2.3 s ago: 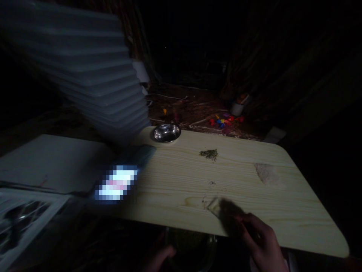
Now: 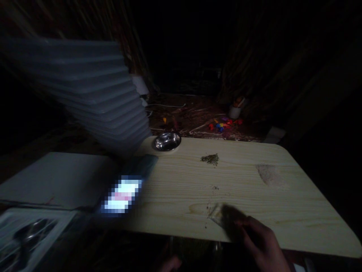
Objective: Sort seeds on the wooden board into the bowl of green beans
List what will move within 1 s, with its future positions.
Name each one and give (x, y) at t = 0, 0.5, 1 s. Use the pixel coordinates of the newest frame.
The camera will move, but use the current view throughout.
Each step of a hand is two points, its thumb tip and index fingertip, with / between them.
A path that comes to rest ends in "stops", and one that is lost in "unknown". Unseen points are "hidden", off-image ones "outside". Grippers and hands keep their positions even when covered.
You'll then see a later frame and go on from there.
small clear scraper: (218, 215) (213, 223) (224, 209)
right hand: (238, 230)/(232, 225) (234, 237)/(228, 231) (239, 223)/(236, 218)

